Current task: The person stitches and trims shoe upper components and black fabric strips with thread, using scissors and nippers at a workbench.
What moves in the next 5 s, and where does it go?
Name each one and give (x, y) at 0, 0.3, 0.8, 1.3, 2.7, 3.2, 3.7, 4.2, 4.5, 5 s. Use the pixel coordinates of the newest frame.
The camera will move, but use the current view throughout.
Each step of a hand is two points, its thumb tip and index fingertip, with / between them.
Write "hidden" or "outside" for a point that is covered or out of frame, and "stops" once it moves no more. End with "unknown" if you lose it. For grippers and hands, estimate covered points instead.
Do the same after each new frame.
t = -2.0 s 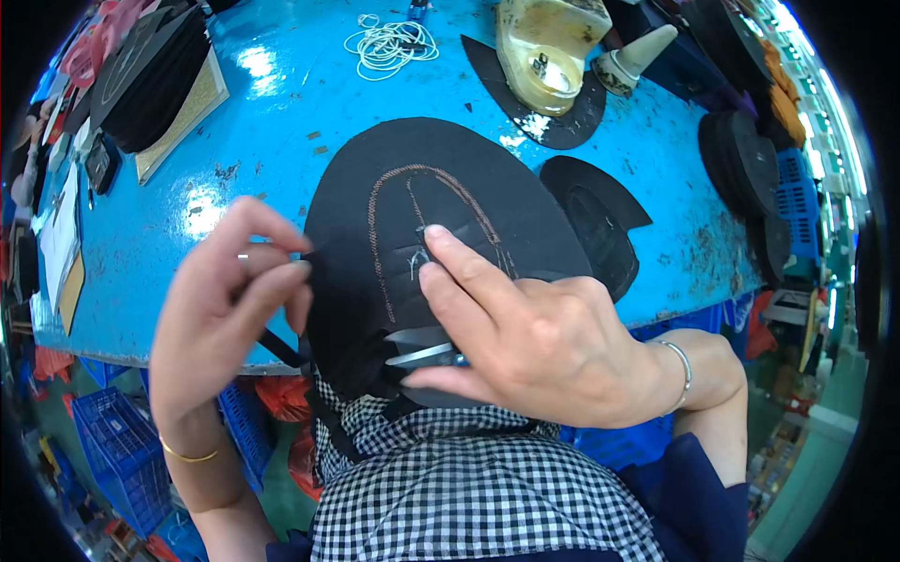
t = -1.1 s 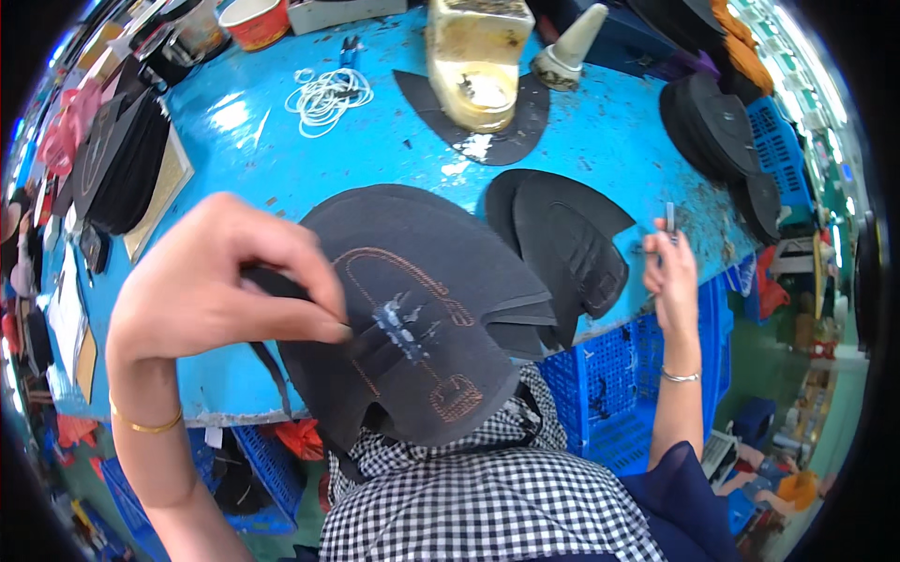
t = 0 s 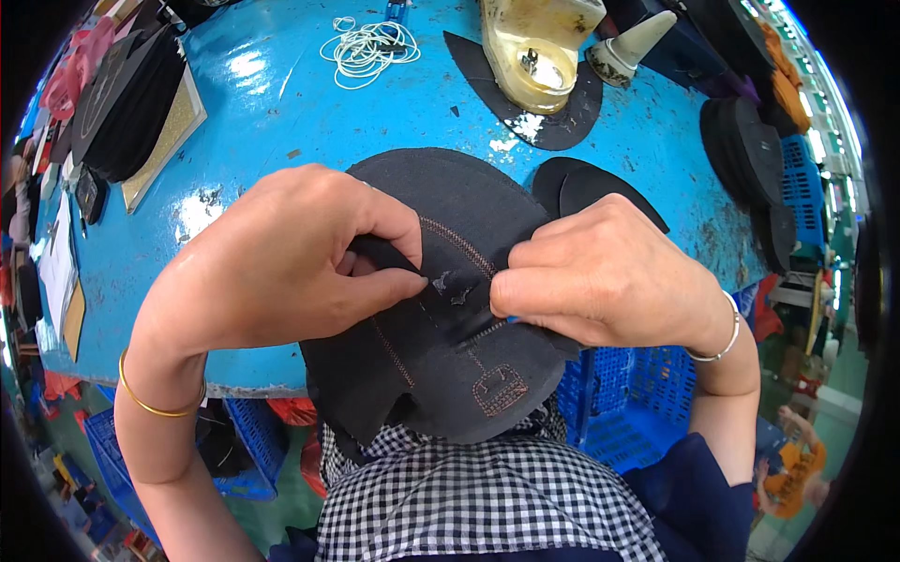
blue-handled thread nippers: (492, 318) (499, 254) (408, 386) (709, 218) (495, 313) (507, 304) (481, 310) (479, 319) (489, 242) (417, 334)
black fabric strip: (382, 254) (387, 255) (366, 211) (217, 302) (401, 253) (404, 238) (385, 253) (398, 243) (397, 234) (262, 297)
black shoe upper with orange stitching: (447, 288) (443, 298) (428, 281) (607, 154) (575, 182) stops
black shoe upper with orange stitching: hidden hidden hidden (424, 299) (446, 294) (438, 293) (441, 293) (436, 290) (436, 291) (400, 289)
left hand: (399, 294)/(385, 270) (385, 287)/(382, 266) (388, 245)/(378, 238) (200, 112)/(227, 130) (402, 283)/(389, 263) (398, 271)/(395, 248) (392, 282)/(390, 252) (398, 263)/(394, 239) (394, 261)/(394, 238) (341, 172)/(336, 173)
right hand: (521, 314)/(516, 298) (510, 273)/(522, 234) (477, 357)/(443, 313) (652, 204)/(632, 201) (518, 316)/(521, 290) (516, 296)/(519, 277) (515, 300)/(514, 285) (522, 302)/(516, 291) (494, 273)/(502, 228) (480, 328)/(453, 286)

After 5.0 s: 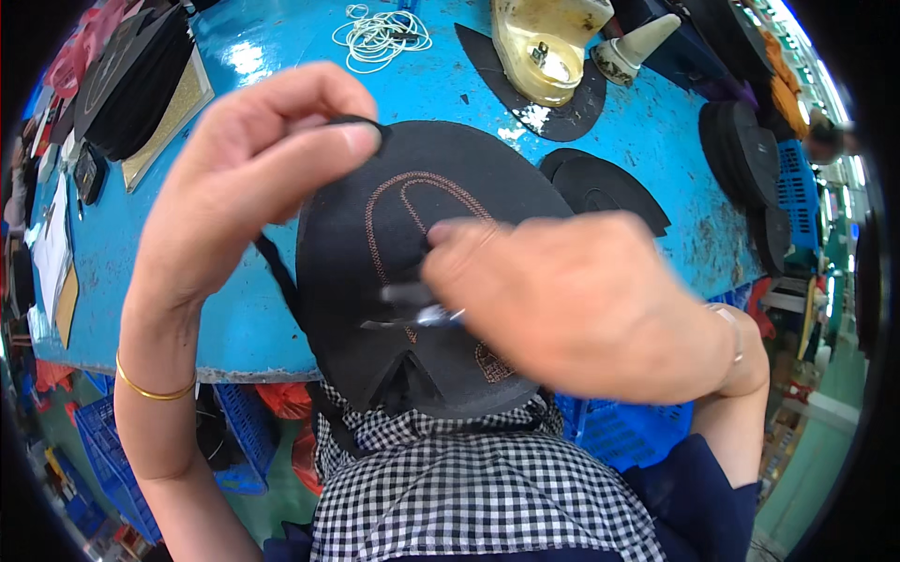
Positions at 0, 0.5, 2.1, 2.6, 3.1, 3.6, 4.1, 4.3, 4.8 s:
blue-handled thread nippers: (429, 309) (695, 174) (521, 221) (443, 304) (699, 193) (689, 205) (503, 313) (482, 273) (461, 225)
black fabric strip: (274, 263) (245, 255) (425, 199) (393, 139) (244, 287) (401, 260) (366, 233) (376, 225) (364, 211)
black shoe upper with orange stitching: (415, 260) (584, 135) (588, 156) (588, 156) hidden hidden hidden hidden hidden
black shoe upper with black stitching: hidden (451, 261) (458, 269) (427, 256) (592, 161) (609, 233) stops
black shoe upper with orange stitching: hidden hidden hidden hidden (416, 278) (456, 269) (439, 275) stops
left hand: (365, 138)/(356, 142) (269, 124)/(283, 138) (419, 235)/(415, 213) (423, 179)/(411, 172) (325, 186)/(323, 161) (424, 294)/(423, 280) (388, 265)/(376, 244) (394, 254)/(379, 239) (374, 244)/(366, 231)
right hand: (492, 303)/(465, 261) (601, 231)/(593, 192) (515, 259)/(524, 224) (498, 305)/(479, 258) (624, 220)/(623, 178) (682, 215)/(670, 199) (527, 301)/(522, 287) (508, 267)/(511, 251) (470, 243)/(481, 210)

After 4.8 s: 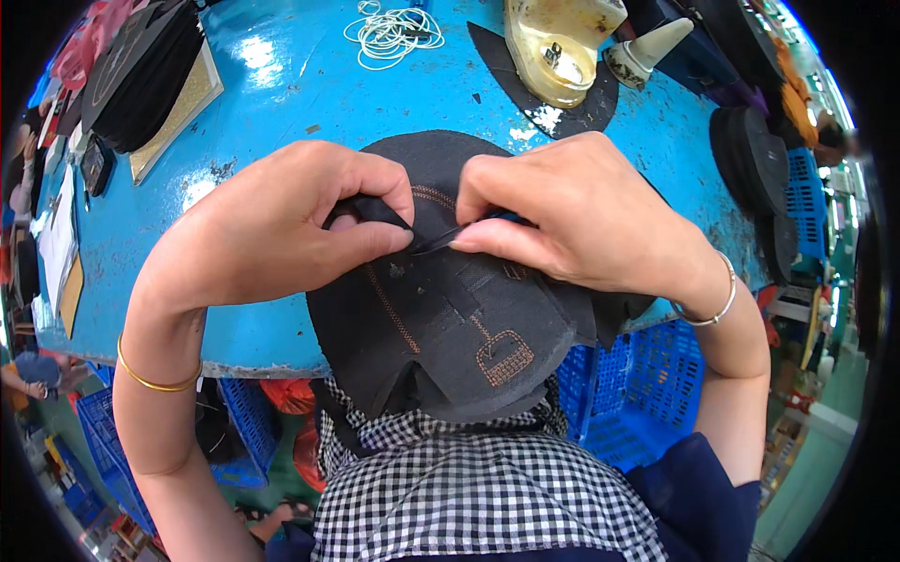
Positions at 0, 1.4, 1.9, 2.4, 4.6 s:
blue-handled thread nippers: (471, 228) (664, 268) (666, 159) (652, 209) (662, 230)
black fabric strip: (373, 211) hidden hidden hidden (104, 338)
black shoe upper with orange stitching: (443, 274) (639, 257) (612, 264) (622, 262) (609, 267)
left hand: (382, 244)/(375, 231) (583, 387)/(602, 374) (541, 346)/(544, 332) (547, 355)/(542, 340) unknown
right hand: (480, 247)/(492, 213) (652, 264)/(638, 247) (660, 171)/(663, 157) (643, 217)/(648, 198) (643, 239)/(661, 220)

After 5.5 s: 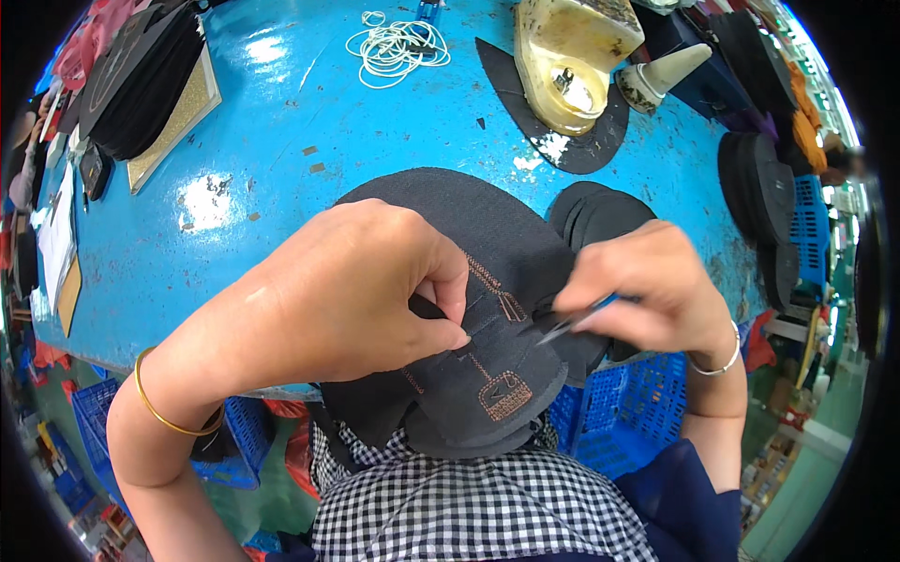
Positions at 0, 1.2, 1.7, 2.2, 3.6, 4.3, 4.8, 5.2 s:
blue-handled thread nippers: (579, 316) (482, 284) (400, 367) (718, 266) (480, 261) (418, 338) (716, 255) (542, 339)
black fabric strip: (426, 308) (376, 254) (233, 275) (422, 315) (386, 259) (191, 309) (419, 296) (423, 281)
black shoe upper with orange stitching: (471, 309) (434, 320) (427, 293) (626, 289) (626, 289) (626, 289) hidden hidden
black shoe upper with orange stitching: hidden hidden hidden (468, 308) (447, 311) (411, 295) (633, 281) (633, 281)
left hand: (443, 334)/(434, 312) (377, 290)/(378, 265) (222, 71)/(294, 73) (429, 355)/(426, 336) (378, 290)/(383, 274) (229, 93)/(274, 107) (441, 345)/(438, 327) (424, 300)/(416, 280)
right hand: (570, 326)/(573, 303) (479, 311)/(494, 259) (447, 341)/(440, 314) (715, 265)/(705, 259) (462, 296)/(479, 249) (435, 328)/(422, 298) (717, 257)/(706, 247) (549, 333)/(551, 315)

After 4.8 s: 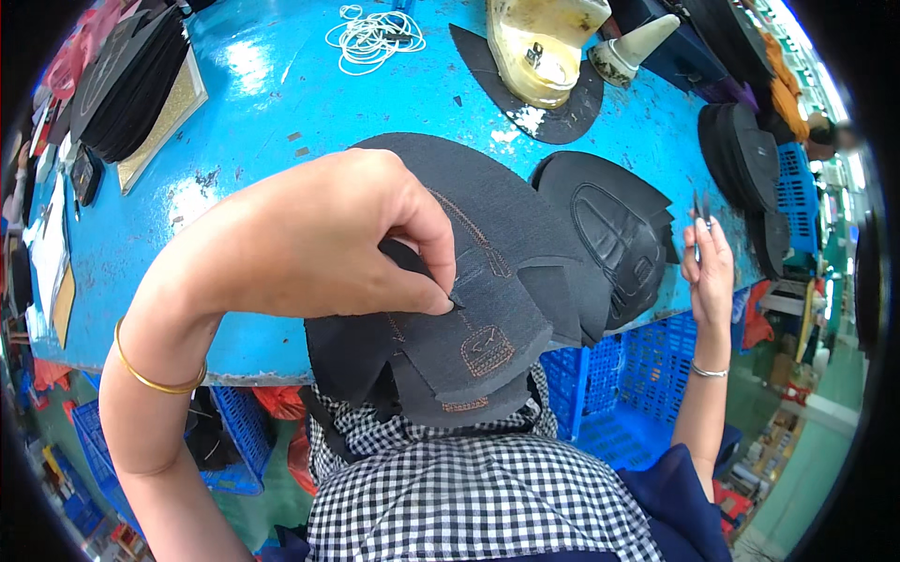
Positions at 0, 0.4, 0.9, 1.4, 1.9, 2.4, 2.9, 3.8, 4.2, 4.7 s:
blue-handled thread nippers: (702, 218) (530, 293) (464, 249) (463, 211) (379, 341) (429, 334) hidden hidden (703, 212) (514, 319)
black fabric strip: (405, 256) (409, 246) (392, 222) (378, 210) (259, 285) (252, 258) (270, 205) (321, 306) (416, 277) (390, 250)
black shoe upper with orange stitching: (461, 267) (458, 267) (443, 266) (440, 263) (417, 252) (423, 255) (616, 160) (636, 193) (617, 238) (617, 238)
black shoe upper with orange stitching: hidden hidden hidden hidden hidden hidden (441, 293) (441, 293) (467, 284) (456, 282)
left hand: (429, 302)/(425, 287) (411, 264)/(402, 246) (395, 244)/(384, 231) (382, 231)/(380, 212) (319, 140)/(320, 150) (326, 103)/(294, 118) (362, 251)/(325, 236) (379, 339)/(371, 330) (442, 302)/(434, 291) (407, 283)/(398, 263)
right hand: (703, 219)/(690, 212) (537, 288)/(536, 267) (487, 250)/(486, 229) (455, 228)/(479, 199) (434, 315)/(432, 286) (449, 344)/(456, 282) (649, 232)/(642, 210) (720, 222)/(688, 196) (698, 213)/(685, 202) (531, 307)/(534, 286)

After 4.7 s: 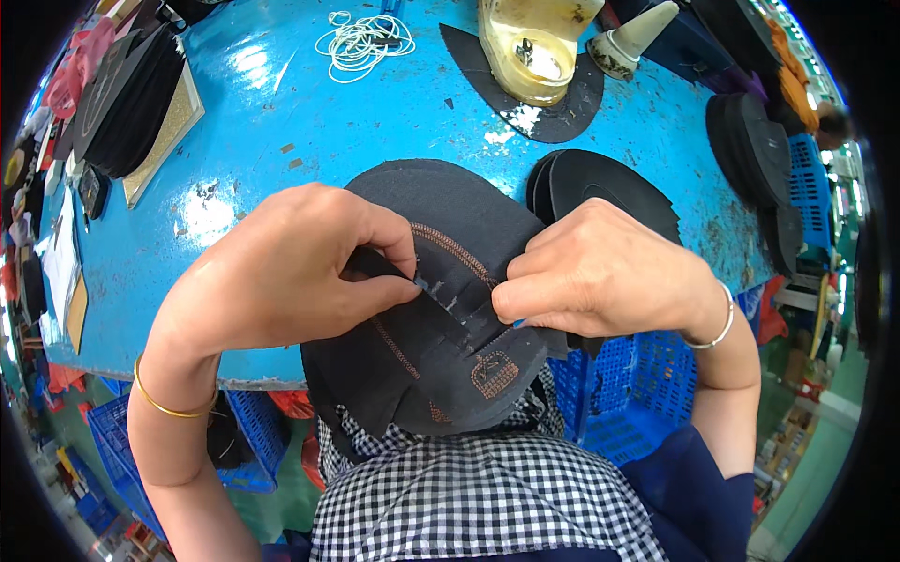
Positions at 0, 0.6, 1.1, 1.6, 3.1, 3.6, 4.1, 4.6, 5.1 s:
blue-handled thread nippers: (506, 330) (451, 257) hidden hidden (634, 201) (571, 282) (576, 267) (477, 343) (459, 303)
black fabric strip: (377, 263) (376, 256) (316, 245) (237, 211) (144, 346) (144, 339) (417, 292) (421, 292) (412, 257)
black shoe upper with orange stitching: (443, 295) (441, 308) (419, 275) (468, 359) (691, 246) (681, 226) stops
black shoe upper with orange stitching: hidden hidden hidden hidden (428, 282) (439, 280) (470, 293) (459, 299) (447, 298)
left hand: (396, 295)/(386, 275) (382, 284)/(386, 264) (336, 265)/(326, 254) (221, 116)/(237, 93) unknown
right hand: (526, 316)/(526, 296) (454, 276)/(476, 230) (404, 367)/(406, 323) (505, 240)/(533, 195) (628, 204)/(630, 185) (542, 325)/(559, 254) (544, 318)/(553, 250) (506, 338)/(511, 326) (492, 307)/(498, 292)

